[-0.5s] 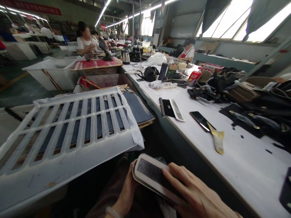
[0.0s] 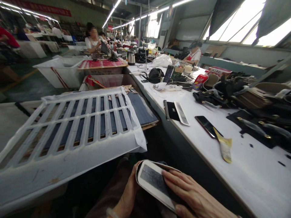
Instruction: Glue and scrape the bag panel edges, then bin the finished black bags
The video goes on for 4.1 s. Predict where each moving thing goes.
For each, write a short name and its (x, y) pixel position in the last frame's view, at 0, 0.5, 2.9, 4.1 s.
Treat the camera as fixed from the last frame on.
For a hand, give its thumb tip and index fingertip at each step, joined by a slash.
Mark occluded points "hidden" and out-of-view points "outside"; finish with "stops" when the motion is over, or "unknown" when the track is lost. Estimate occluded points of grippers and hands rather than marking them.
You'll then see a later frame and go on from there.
black bag with cream trim: (159, 192) (164, 189) (170, 186) (172, 189)
black insert with grey and white base panel: (159, 185) (172, 187) (180, 191) (182, 193)
right hand: (174, 210)/(162, 180) (158, 186)/(153, 176) (147, 178)/(142, 181) (145, 180)/(142, 178)

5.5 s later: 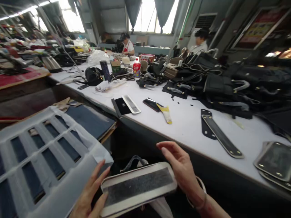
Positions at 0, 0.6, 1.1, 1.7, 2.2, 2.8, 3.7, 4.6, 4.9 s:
black bag with cream trim: (139, 194) (137, 178) (139, 177) (136, 187) (141, 185) (150, 186) (147, 186) (136, 180) (135, 182)
black insert with grey and white base panel: (139, 187) (141, 181) (143, 180) (143, 183) (140, 182) (148, 183) (147, 184) (136, 180) (134, 181)
left hand: (104, 193)/(109, 172) (155, 196)/(170, 187) (160, 201)/(172, 182) (166, 189)/(172, 186) (161, 181)/(172, 181) (165, 163)/(173, 169) (166, 165)/(171, 170) (155, 191)/(162, 187) (160, 194)/(165, 188)
right hand: (161, 152)/(158, 149) (162, 160)/(152, 169) (165, 162)/(158, 165) (164, 165)/(157, 167) (176, 173)/(171, 171) (171, 173)/(165, 172) (170, 172)/(165, 175) (171, 173)/(167, 168) (171, 172)/(167, 169)

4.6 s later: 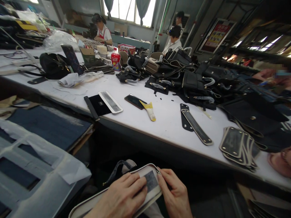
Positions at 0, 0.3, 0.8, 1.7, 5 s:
black bag with cream trim: (119, 197) (117, 199) (118, 195) (119, 192) (119, 188)
black insert with grey and white base panel: (118, 197) (116, 199) (118, 196) (120, 198) (124, 195)
left hand: (142, 204)/(149, 196) (147, 205)/(152, 194) (149, 203)/(157, 186) (151, 199)/(156, 184) (136, 185)/(143, 174)
right hand: (158, 176)/(153, 171) (157, 176)/(153, 172) (160, 170)/(159, 179) (153, 172)/(146, 163) unknown

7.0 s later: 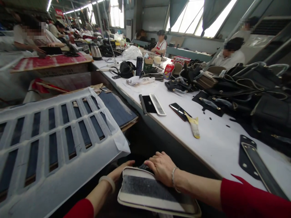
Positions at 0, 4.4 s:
left hand: (136, 169)/(137, 163) (119, 174)/(120, 174)
right hand: (145, 162)/(148, 170) (154, 175)/(146, 166)

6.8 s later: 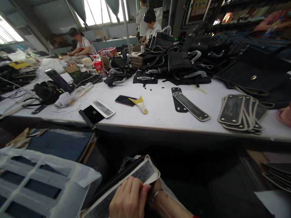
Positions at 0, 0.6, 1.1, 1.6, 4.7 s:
black bag with cream trim: (121, 188) (121, 189) (125, 204) (120, 210) (120, 195)
black insert with grey and white base panel: (122, 191) (122, 192) (122, 200) (119, 202) (116, 195)
left hand: (145, 184)/(141, 193) (144, 180)/(141, 191) (142, 182)/(143, 190) (134, 193)/(139, 200) unknown

